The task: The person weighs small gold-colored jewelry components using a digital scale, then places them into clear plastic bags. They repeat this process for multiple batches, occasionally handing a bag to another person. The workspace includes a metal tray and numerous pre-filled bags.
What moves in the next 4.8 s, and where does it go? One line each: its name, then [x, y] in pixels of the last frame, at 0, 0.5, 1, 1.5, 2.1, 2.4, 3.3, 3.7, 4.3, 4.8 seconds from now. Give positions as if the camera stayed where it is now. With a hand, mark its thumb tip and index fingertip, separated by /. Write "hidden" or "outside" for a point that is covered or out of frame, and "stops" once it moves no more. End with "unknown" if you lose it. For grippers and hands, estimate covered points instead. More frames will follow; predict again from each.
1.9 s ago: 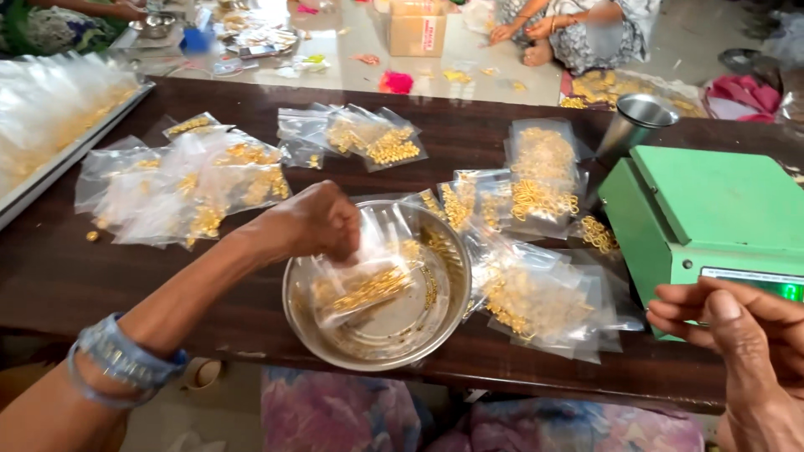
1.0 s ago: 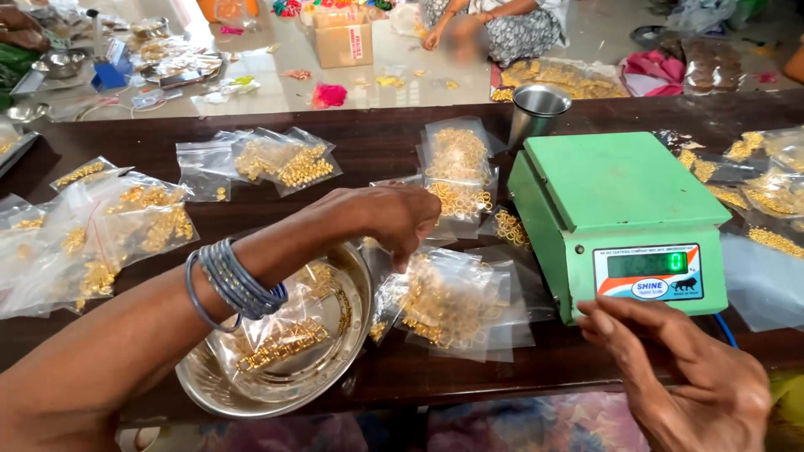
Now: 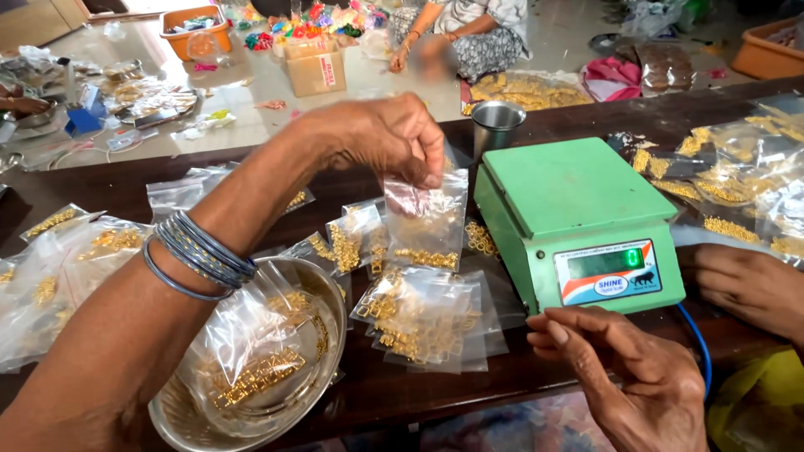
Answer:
small clear bag of gold beads: [427, 223] [446, 273] [450, 272] [452, 263] [485, 294] [474, 291] stops
clear bag for flat gold pieces: hidden hidden hidden hidden hidden [256, 308] [237, 277] [216, 247] [367, 279] [444, 228]
left hand: [431, 188]/[432, 183] [457, 225]/[451, 228] [448, 226]/[444, 227] [449, 228]/[439, 226] [483, 287]/[471, 257] [254, 211]/[211, 228] [142, 315]/[147, 318] [152, 310]/[133, 308] [342, 244]/[344, 252] [459, 192]/[465, 170]
right hand: [565, 330]/[557, 312] [474, 316]/[471, 289] [494, 315]/[480, 293] [501, 315]/[503, 291] [539, 309]/[549, 285] [498, 312]/[494, 281] [264, 248]/[267, 246] [252, 199]/[255, 206] [405, 238]/[399, 236] [656, 270]/[646, 253]

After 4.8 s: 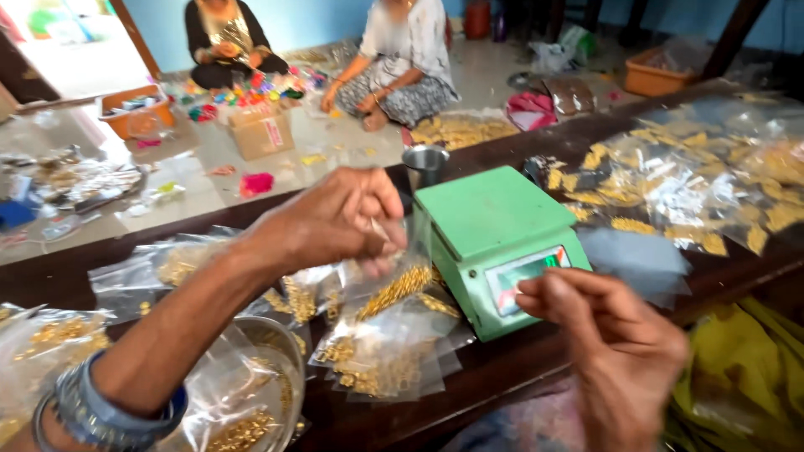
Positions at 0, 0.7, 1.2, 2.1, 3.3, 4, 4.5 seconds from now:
clear bag for flat gold pieces: [392, 274] [442, 235] [442, 238] [442, 238] [404, 319] outside outside
left hand: [396, 241]/[399, 222] [434, 215]/[423, 222] [397, 190]/[380, 210] [397, 183]/[380, 208] [399, 299]/[394, 289] outside outside
right hand: [556, 278]/[550, 266] [731, 318]/[722, 312] [784, 333]/[773, 329] [785, 334]/[774, 331] [613, 367]/[614, 339] outside outside

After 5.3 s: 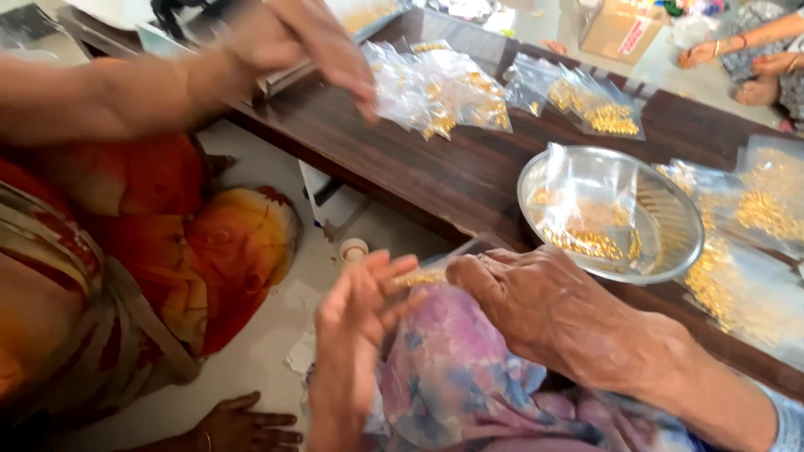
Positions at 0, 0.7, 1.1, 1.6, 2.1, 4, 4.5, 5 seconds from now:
clear bag for flat gold pieces: [433, 270] [433, 296] [407, 294] [401, 301] [401, 303] [217, 318] [181, 230] [212, 178]
handful of small gold pieces: hidden [421, 297] [401, 284] [378, 284] [443, 314] [305, 262] [313, 257] [313, 257]
left hand: [378, 279]/[400, 261] [386, 264]/[440, 233] [344, 263]/[415, 235] [240, 371]/[280, 371] [194, 368]/[240, 352] [125, 365]/[172, 287] [76, 238]/[147, 180] [129, 183]/[201, 155]
right hand: [497, 324]/[467, 286] [471, 359]/[446, 316] [463, 338]/[437, 299] [487, 256]/[450, 259] [457, 262]/[427, 263] [296, 181]/[260, 231] [321, 174]/[265, 209] [445, 278]/[417, 266]

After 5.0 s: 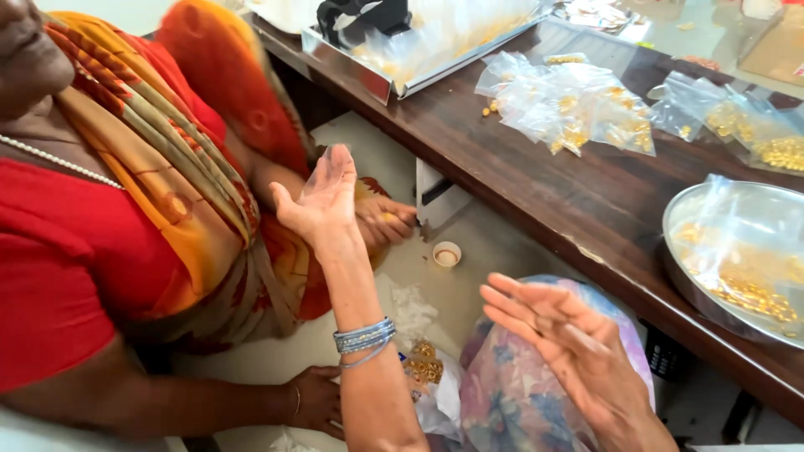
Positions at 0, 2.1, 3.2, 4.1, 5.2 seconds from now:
left hand: [268, 180]/[323, 161] [597, 196]/[603, 220] outside outside outside
right hand: [553, 312]/[520, 293] outside outside outside outside

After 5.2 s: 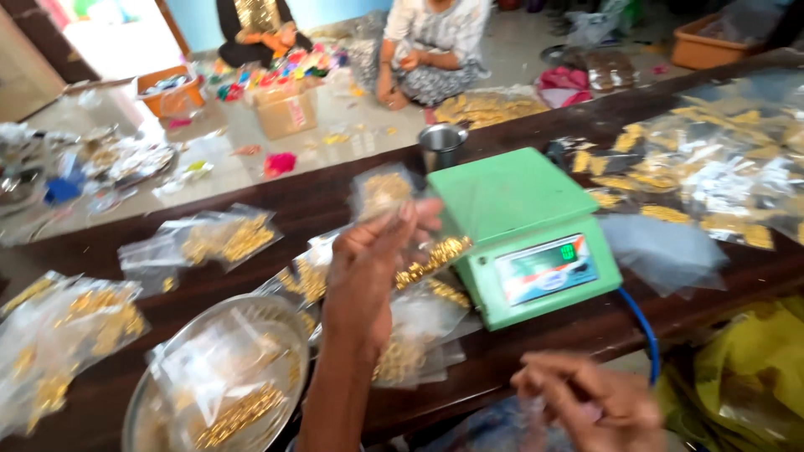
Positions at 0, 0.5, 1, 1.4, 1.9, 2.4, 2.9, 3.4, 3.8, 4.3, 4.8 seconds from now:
clear bag of shiny gold components: [431, 239] [485, 178] [498, 183] [498, 183] [498, 183] [498, 183] [498, 183] [498, 183] [486, 180] [537, 241] [535, 270]
left hand: [411, 212]/[436, 209] [450, 152]/[443, 163] [445, 178]/[427, 190] [442, 166]/[421, 189] [436, 163]/[417, 191] [444, 156]/[424, 190] [449, 159]/[423, 193] [448, 181]/[417, 177] [444, 187]/[432, 170] [527, 206]/[534, 185] [407, 332]/[395, 280]

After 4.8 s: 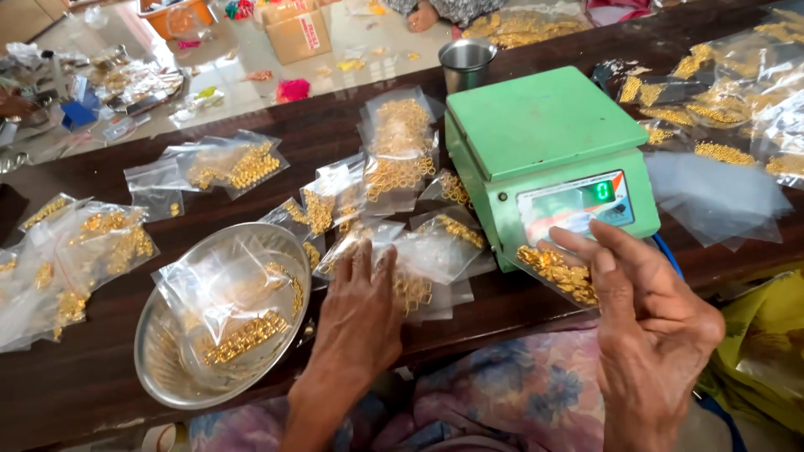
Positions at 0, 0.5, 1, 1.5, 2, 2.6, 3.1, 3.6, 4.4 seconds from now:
small clear bag of gold beads: [448, 242] [448, 242] [448, 242] [416, 191] [441, 171] [555, 100] [524, 123] stops
clear bag of shiny gold components: [562, 261] [556, 273] [585, 275] [596, 282] [591, 274] [693, 278] [772, 299] [795, 306] [743, 292]
left hand: [404, 305]/[392, 246] [439, 311]/[426, 283] [440, 301]/[437, 285] [409, 161]/[415, 157] [415, 137]/[426, 121] [506, 70]/[521, 57] [454, 105]/[434, 120] [439, 75]/[406, 117] [489, 112]/[450, 138]
right hand: [599, 255]/[591, 227] [589, 264]/[585, 236] [618, 267]/[611, 242] [634, 271]/[626, 243] [631, 268]/[621, 242] [740, 282]/[735, 260] outside outside [803, 291]/[789, 274]

